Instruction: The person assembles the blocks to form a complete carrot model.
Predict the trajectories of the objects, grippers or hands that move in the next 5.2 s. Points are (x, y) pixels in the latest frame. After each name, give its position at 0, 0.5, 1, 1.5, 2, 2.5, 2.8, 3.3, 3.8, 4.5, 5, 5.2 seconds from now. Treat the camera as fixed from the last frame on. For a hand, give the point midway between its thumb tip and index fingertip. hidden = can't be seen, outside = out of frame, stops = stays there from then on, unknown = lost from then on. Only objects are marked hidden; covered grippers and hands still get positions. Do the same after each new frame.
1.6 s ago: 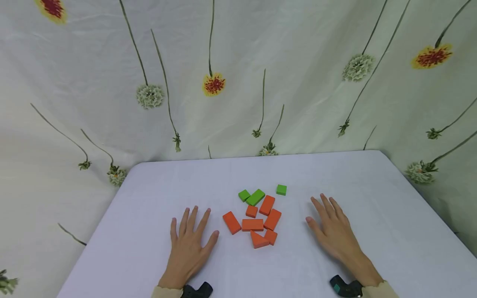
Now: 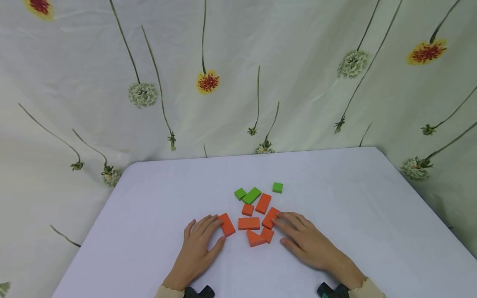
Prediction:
orange rectangular block: (227, 224) (226, 227) (224, 229) (223, 231) (232, 243) (241, 253) (242, 252) (244, 250) (247, 245) stops
orange rectangular block: (271, 218) (281, 220) (284, 223) (284, 229) (281, 242) (271, 260) (261, 262) (258, 251) (261, 240) stops
orange triangular block: (254, 239) (254, 239) (254, 239) (254, 239) (254, 239) (254, 239) (251, 238) (245, 226) (248, 222) stops
small orange square block: (268, 235) (268, 235) (268, 235) (268, 235) (268, 235) (268, 235) (264, 231) (266, 225) (269, 217) stops
left hand: (215, 229) (217, 232) (214, 230) (214, 231) (224, 243) (234, 253) (235, 252) (236, 249) (237, 246) stops
right hand: (266, 230) (273, 230) (273, 226) (272, 228) (265, 241) (256, 260) (248, 260) (244, 250) (250, 241) stops

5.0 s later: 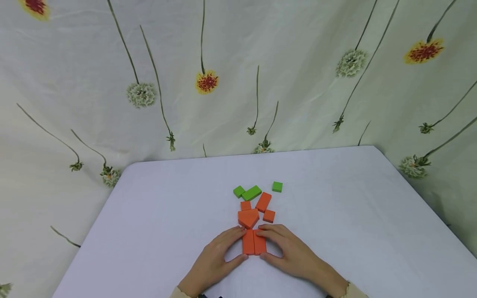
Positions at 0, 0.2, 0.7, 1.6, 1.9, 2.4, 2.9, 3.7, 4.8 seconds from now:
orange rectangular block: (263, 202) (263, 202) (263, 202) (264, 203) (268, 208) (273, 203) (274, 206) (274, 220) (270, 239)
small orange square block: (269, 216) (269, 216) (269, 214) hidden hidden hidden hidden hidden (284, 206)
right hand: (249, 243) (248, 243) (253, 232) (254, 215) (257, 217) (261, 211) (259, 211) (257, 219) (250, 243)

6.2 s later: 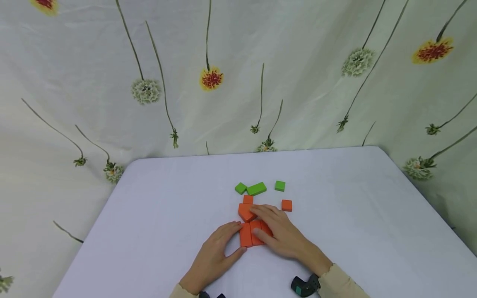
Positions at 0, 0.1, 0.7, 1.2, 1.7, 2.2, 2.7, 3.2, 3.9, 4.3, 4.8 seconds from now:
small orange square block: (287, 205) (287, 205) (287, 205) (287, 205) (288, 205) (278, 214) (264, 234) (257, 247) (254, 252) stops
right hand: (241, 220) (242, 219) (244, 219) (265, 203) (274, 205) (264, 215) (250, 235) (242, 250) (241, 256) (241, 254) (242, 234)

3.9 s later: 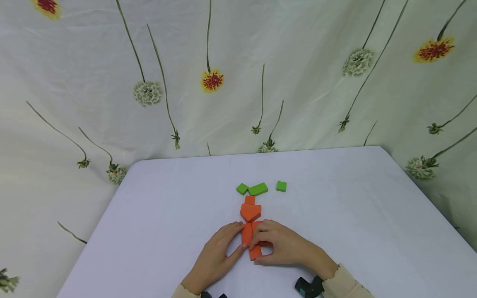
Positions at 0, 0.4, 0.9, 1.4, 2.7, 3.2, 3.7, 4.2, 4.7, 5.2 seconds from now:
small orange square block: (250, 200) (250, 200) (250, 200) (250, 200) (259, 200) (274, 206) (275, 208) (276, 211) (276, 221) (275, 231)
right hand: (242, 256) (242, 254) (243, 234) (245, 215) (250, 204) (265, 208) (265, 211) (265, 211) (264, 221) (261, 229)

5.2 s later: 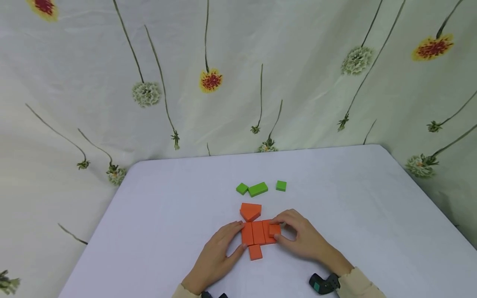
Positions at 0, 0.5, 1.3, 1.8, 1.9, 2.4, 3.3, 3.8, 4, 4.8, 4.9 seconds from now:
small orange square block: (274, 230) (272, 237) (272, 244) (270, 248) stops
right hand: (261, 229) (259, 236) (258, 244) (257, 247) (256, 248) (257, 251) (247, 257) (253, 247) (254, 245) (245, 251) (246, 245)

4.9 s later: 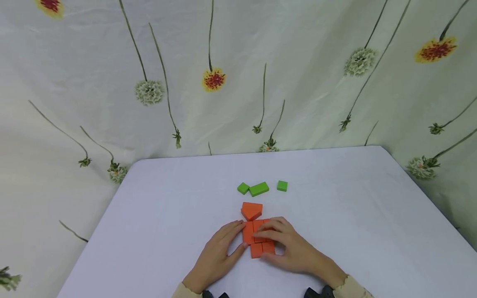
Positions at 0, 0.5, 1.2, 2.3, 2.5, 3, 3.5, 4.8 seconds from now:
orange rectangular block: (252, 206) (251, 206) (282, 207) (264, 260) stops
right hand: (247, 244) (248, 210) (273, 210) (255, 258) (256, 264) (255, 264) (255, 264) (242, 223)

